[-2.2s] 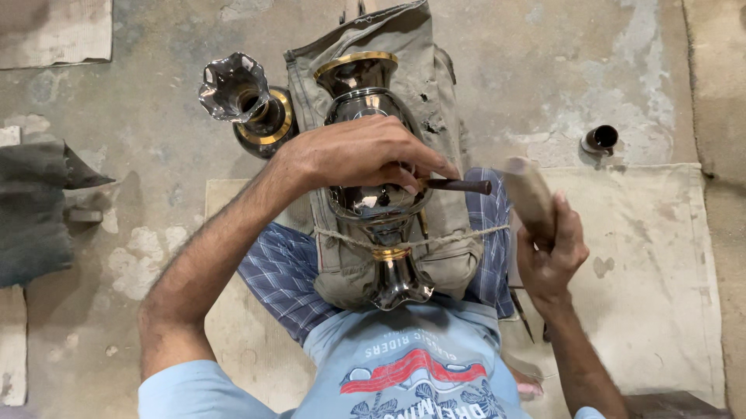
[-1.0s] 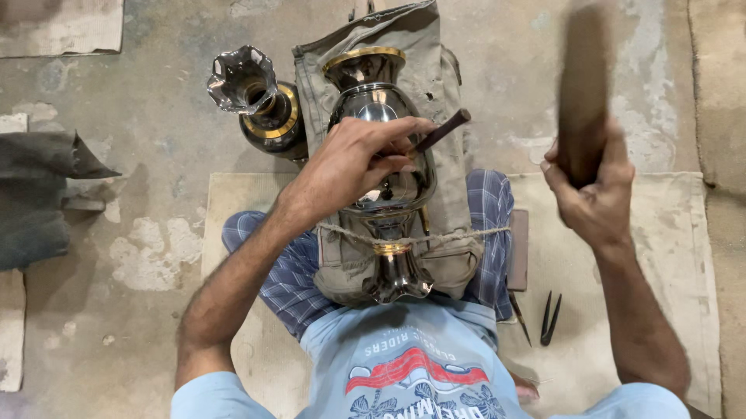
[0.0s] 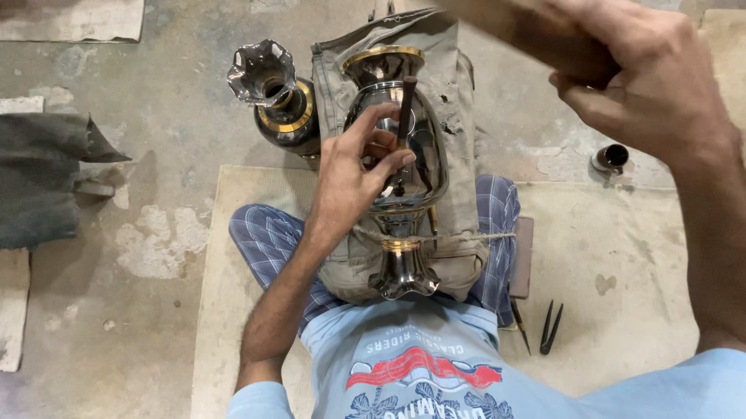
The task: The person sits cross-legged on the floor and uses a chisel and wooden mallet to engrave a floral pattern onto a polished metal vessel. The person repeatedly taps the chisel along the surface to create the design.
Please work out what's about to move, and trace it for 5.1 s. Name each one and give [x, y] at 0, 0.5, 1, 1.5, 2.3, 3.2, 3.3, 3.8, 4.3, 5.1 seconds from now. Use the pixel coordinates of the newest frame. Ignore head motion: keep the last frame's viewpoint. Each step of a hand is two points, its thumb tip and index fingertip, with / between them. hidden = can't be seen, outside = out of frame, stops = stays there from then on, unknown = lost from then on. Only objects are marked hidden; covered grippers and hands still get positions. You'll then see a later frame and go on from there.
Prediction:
dark metal chisel: [404, 121] [396, 125] [392, 127] [400, 127] [414, 123] [456, 152] [459, 156] [456, 189] [449, 156] [445, 168]
wooden stick mallet: [554, 41] [554, 71] [549, 35] [574, 26] [536, 72] [597, 141] [539, 173] [540, 217] [522, 201] [537, 188]
left hand: [411, 157]/[401, 112] [411, 154]/[394, 111] [412, 153]/[388, 112] [416, 157]/[397, 111] [420, 161]/[410, 114] [426, 180]/[454, 137] [426, 180]/[460, 141] [423, 195]/[462, 174] [421, 180]/[456, 145] [417, 183]/[449, 152]
right hand: [572, 77]/[552, 23] [581, 106]/[533, 30] [568, 81]/[557, 12] [550, 64]/[566, 4] [562, 120]/[545, 63] [559, 177]/[586, 143] [553, 206]/[564, 171] [543, 224]/[554, 205] [535, 228]/[537, 196] [550, 217]/[559, 179]

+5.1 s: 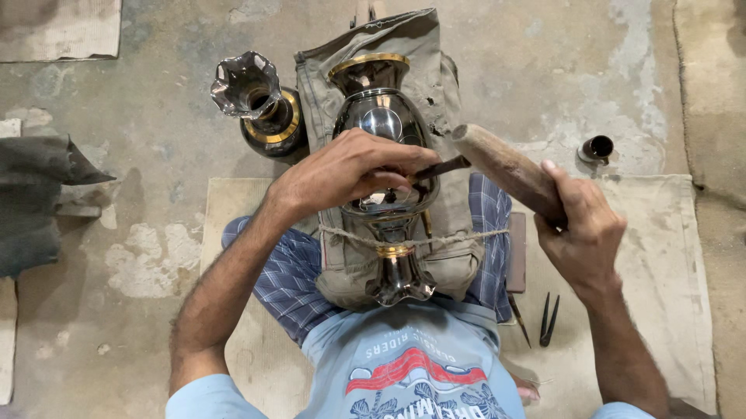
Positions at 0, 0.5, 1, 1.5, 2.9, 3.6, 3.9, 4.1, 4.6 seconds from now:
dark metal chisel: [436, 170] [437, 183] [418, 150] [387, 143] [354, 168] [388, 145] [387, 146] [390, 145] [402, 152]
wooden stick mallet: [527, 184] [531, 188] [538, 129] [537, 60] [456, 74] [521, 91] [533, 49] [499, 59] [527, 75]
left hand: [409, 186]/[439, 154] [407, 196]/[437, 166] [401, 184]/[416, 138] [392, 171]/[383, 126] [381, 179]/[351, 158] [397, 173]/[379, 131] [398, 176]/[383, 134] [399, 176]/[385, 134] [403, 181]/[398, 135]
right hand: [541, 211]/[548, 173] [549, 194]/[551, 167] [555, 144]/[560, 98] [535, 104]/[539, 12] [460, 71]/[381, 54] [527, 107]/[485, 61] [529, 93]/[498, 16] [537, 85]/[495, 18] [532, 110]/[521, 29]

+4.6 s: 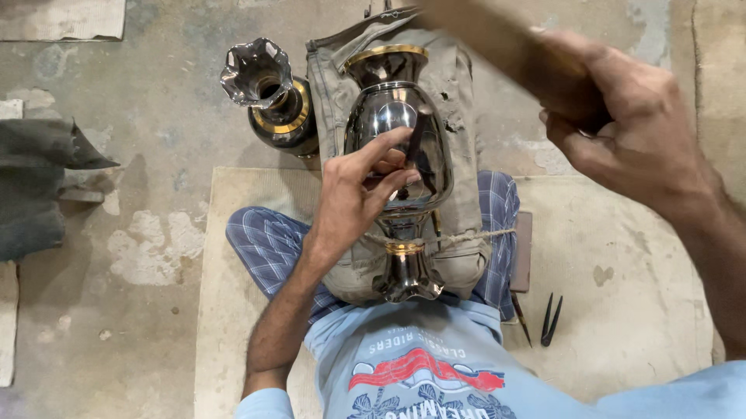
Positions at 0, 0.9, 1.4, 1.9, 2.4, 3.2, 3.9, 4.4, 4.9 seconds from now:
dark metal chisel: [413, 147] [440, 165] [451, 188] [415, 140] [438, 144] [439, 141] [400, 130] [368, 143] [354, 159]
wooden stick mallet: [548, 72] [588, 153] [558, 199] [566, 170] [540, 171] [556, 132] [537, 64] [498, 11] [449, 16]
left hand: [412, 176]/[409, 130] [420, 192]/[444, 146] [423, 204]/[455, 174] [409, 171]/[420, 126] [417, 173]/[442, 127] [417, 173]/[439, 127] [403, 163]/[396, 116] [391, 164]/[363, 131] [383, 171]/[356, 150]
right hand: [550, 109]/[545, 25] [568, 176]/[601, 139] [566, 189]/[572, 169] [554, 195]/[584, 149] [552, 198]/[540, 148] [578, 147]/[587, 110] [583, 86]/[535, 39] [533, 31]/[546, 12] [500, 35]/[506, 17]

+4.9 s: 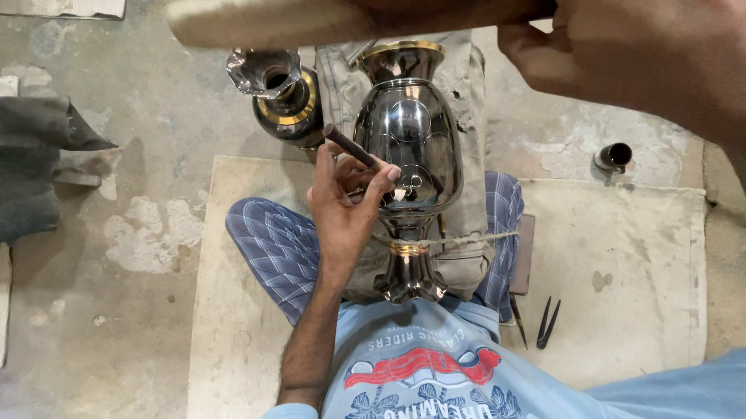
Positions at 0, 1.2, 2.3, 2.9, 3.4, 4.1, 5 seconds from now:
dark metal chisel: [360, 155] [373, 141] [420, 125] [454, 166] [449, 145] [389, 142] [401, 139]
wooden stick mallet: [466, 12] [507, 24] [569, 81] [560, 179] [551, 175] [572, 84] [521, 51]
left hand: [389, 168]/[362, 146] [397, 161]/[368, 134] [418, 163]/[418, 116] [426, 180]/[463, 150] [423, 173]/[453, 129] [408, 166]/[381, 118] [414, 169]/[393, 119]
right hand: [519, 35]/[525, 16] [555, 59]/[573, 58] [609, 119]/[581, 46] [578, 188]/[590, 156] [564, 207]/[578, 164] [549, 138]/[575, 82] [552, 100]/[504, 23]

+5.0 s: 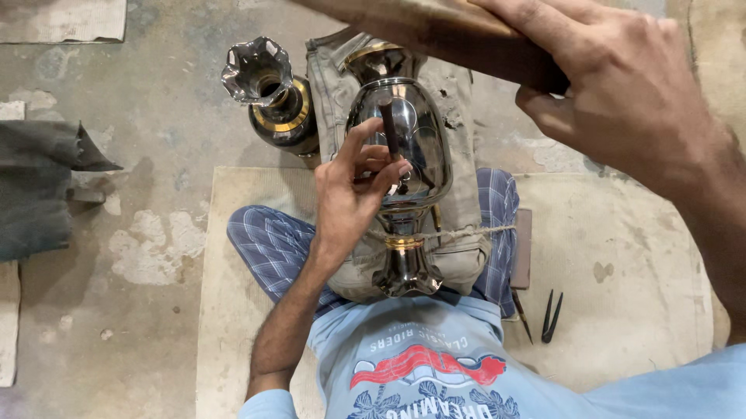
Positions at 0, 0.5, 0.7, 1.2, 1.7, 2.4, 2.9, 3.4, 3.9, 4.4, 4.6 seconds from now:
dark metal chisel: [393, 140] [404, 140] [406, 143] [415, 148] [430, 161] [435, 173] [441, 182] [443, 195] [453, 216] [358, 179] [358, 183]
wooden stick mallet: [501, 47] [525, 57] [514, 65] [556, 78] [588, 102] [578, 144] [619, 170] [627, 213] [560, 257] [522, 165] [542, 144]
left hand: [407, 168]/[385, 121] [409, 170]/[398, 126] [410, 173]/[401, 126] [410, 178]/[412, 129] [415, 186]/[432, 140] [418, 193]/[440, 153] [412, 197]/[446, 162] [404, 200]/[452, 182] [406, 202]/[457, 197] [379, 185]/[352, 166] [384, 189]/[353, 170]
right hand: [535, 92]/[482, 20] [548, 105]/[507, 25] [555, 115]/[513, 32] [563, 134]/[545, 54] [558, 152]/[565, 98] [550, 195]/[585, 149] [556, 198]/[575, 176] [544, 210]/[563, 201] [549, 213]/[565, 210] [543, 200]/[538, 147] [551, 163]/[517, 122]

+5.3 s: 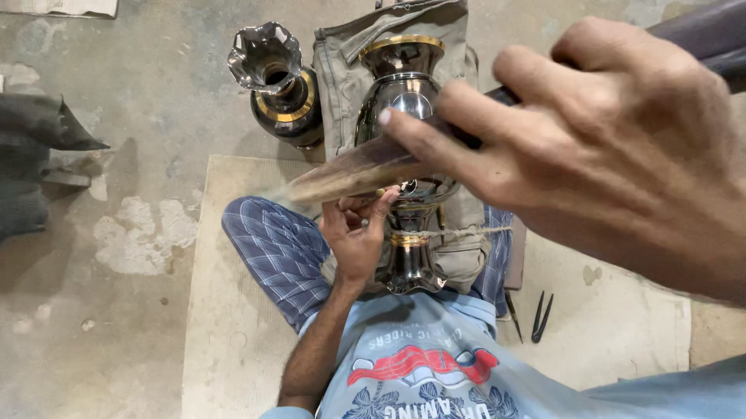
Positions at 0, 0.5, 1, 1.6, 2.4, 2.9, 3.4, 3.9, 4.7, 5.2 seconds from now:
dark metal chisel: [356, 201] hidden hidden [377, 146] [388, 146] [416, 140] [451, 143] [455, 146] [421, 134] [383, 141]
wooden stick mallet: [513, 116] [539, 144] [550, 176] [556, 94] [531, 78] [565, 105] [519, 165] [593, 122] [554, 100] [548, 106]
left hand: [390, 195]/[362, 179] [382, 208]/[357, 190] [382, 211]/[367, 194] [400, 167]/[370, 127] [406, 173]/[376, 127] [414, 172]/[406, 122] [426, 176]/[454, 124] [429, 175]/[459, 126] [416, 169]/[417, 121] [408, 162]/[377, 121]
right hand: [465, 135]/[398, 101] [455, 173]/[388, 136] [451, 190]/[384, 158] [560, 108]/[514, 62] [544, 91]/[493, 26] [600, 132]/[556, 62] [542, 198]/[527, 145] [565, 172]/[587, 132] [593, 128]/[558, 57] [575, 127]/[535, 67]

